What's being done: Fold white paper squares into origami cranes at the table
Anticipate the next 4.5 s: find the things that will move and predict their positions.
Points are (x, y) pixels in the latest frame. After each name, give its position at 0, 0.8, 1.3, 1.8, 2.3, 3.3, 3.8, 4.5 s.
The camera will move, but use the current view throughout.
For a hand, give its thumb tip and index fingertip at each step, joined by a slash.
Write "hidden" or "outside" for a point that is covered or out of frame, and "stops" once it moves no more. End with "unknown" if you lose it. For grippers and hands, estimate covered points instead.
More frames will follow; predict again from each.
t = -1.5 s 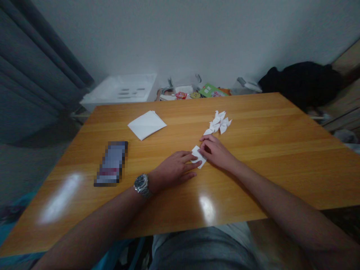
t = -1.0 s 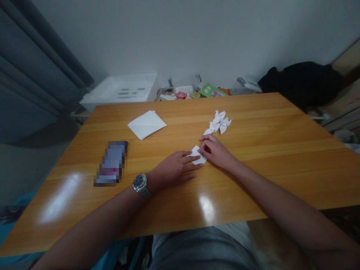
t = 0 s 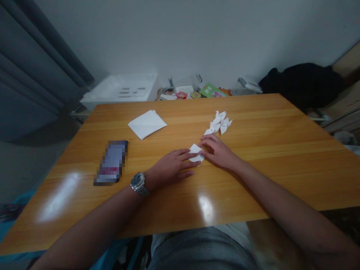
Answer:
left hand: (193, 173)/(201, 165) (193, 174)/(202, 165) (193, 177)/(201, 167) (193, 176)/(201, 167) (193, 176)/(201, 166) (192, 175)/(201, 166) (193, 175)/(201, 160) (189, 164)/(193, 156)
right hand: (201, 152)/(200, 147) (201, 146)/(197, 143) (201, 146)/(197, 143) (206, 160)/(197, 156) (208, 167)/(199, 161) (208, 155)/(201, 153) (207, 156)/(199, 152) (204, 160)/(195, 156)

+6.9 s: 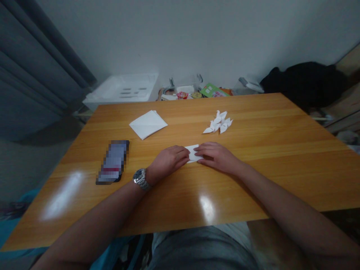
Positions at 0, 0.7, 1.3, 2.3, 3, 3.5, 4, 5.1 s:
left hand: (189, 160)/(189, 159) (191, 163)/(187, 161) (189, 155)/(188, 157) (194, 167)/(198, 157) (195, 168)/(198, 157) (197, 171)/(198, 160) stops
right hand: (199, 161)/(195, 157) (198, 159)/(196, 158) (198, 157)/(193, 155) (202, 152)/(196, 151) (204, 157)/(197, 152) (203, 159)/(196, 152) (204, 154)/(197, 149) (206, 153)/(198, 148)

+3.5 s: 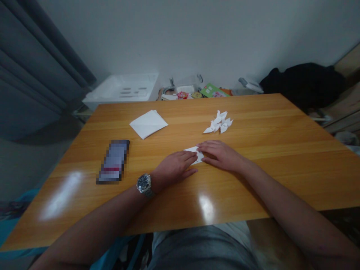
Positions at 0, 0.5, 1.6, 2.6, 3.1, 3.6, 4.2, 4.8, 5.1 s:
right hand: (204, 159)/(197, 152) (205, 154)/(197, 149) (206, 152)/(198, 148) (207, 148)/(199, 141) (205, 156)/(196, 149) (205, 160)/(195, 151) (206, 150)/(198, 141) (203, 160)/(194, 148) (207, 151)/(200, 146)

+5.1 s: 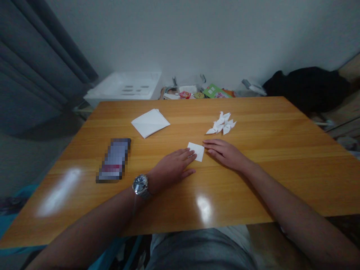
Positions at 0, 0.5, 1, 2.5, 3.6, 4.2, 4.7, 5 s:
left hand: (194, 171)/(196, 156) (193, 169)/(197, 155) (192, 167)/(195, 154) (195, 171)/(198, 156) (192, 167)/(195, 153) (194, 165)/(195, 153) stops
right hand: (209, 152)/(202, 147) (209, 156)/(203, 155) (207, 162)/(201, 159) (203, 161)/(194, 151) (203, 162)/(195, 151) (204, 159)/(196, 149) (204, 159)/(198, 155) (203, 165)/(198, 159)

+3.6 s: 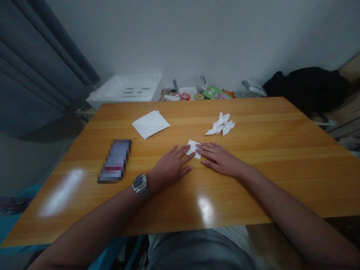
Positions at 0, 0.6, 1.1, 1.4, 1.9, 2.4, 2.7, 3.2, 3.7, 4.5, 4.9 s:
small folded white paper: (195, 149) (194, 151) (193, 154) (194, 156) (194, 155) (201, 157) (201, 157) (196, 151) stops
left hand: (192, 167)/(195, 154) (193, 166)/(194, 154) (195, 165)/(193, 156) (194, 164)/(196, 157) (194, 163)/(197, 156) (192, 154)/(192, 146) (195, 167)/(200, 162) (195, 164)/(195, 153) (197, 161)/(195, 156) (197, 170)/(200, 161) (196, 171)/(199, 161)
right hand: (203, 162)/(195, 152) (203, 160)/(195, 150) (204, 159)/(198, 156) (203, 165)/(198, 159) (203, 159)/(198, 160) (204, 149)/(201, 150) (202, 149)/(198, 149) (205, 158)/(199, 154) (206, 157)/(200, 154) (202, 148)/(202, 150) (200, 148)/(201, 148)

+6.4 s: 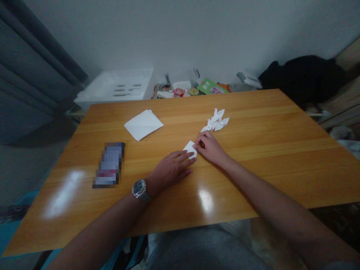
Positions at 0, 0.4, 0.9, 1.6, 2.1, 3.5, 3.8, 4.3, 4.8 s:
left hand: (191, 170)/(196, 161) (193, 172)/(196, 160) (192, 173)/(198, 161) (193, 173)/(198, 161) (192, 175)/(198, 163) (189, 166)/(194, 155) (184, 163)/(186, 152) (185, 159)/(186, 156) (186, 165)/(184, 157)
right hand: (195, 145)/(197, 146) (195, 145)/(197, 145) (195, 149)/(198, 145) (198, 140)/(199, 141) (196, 147)/(200, 144) (195, 151)/(190, 148) (194, 153)/(188, 150) (192, 159)/(187, 156) (192, 159)/(187, 155)

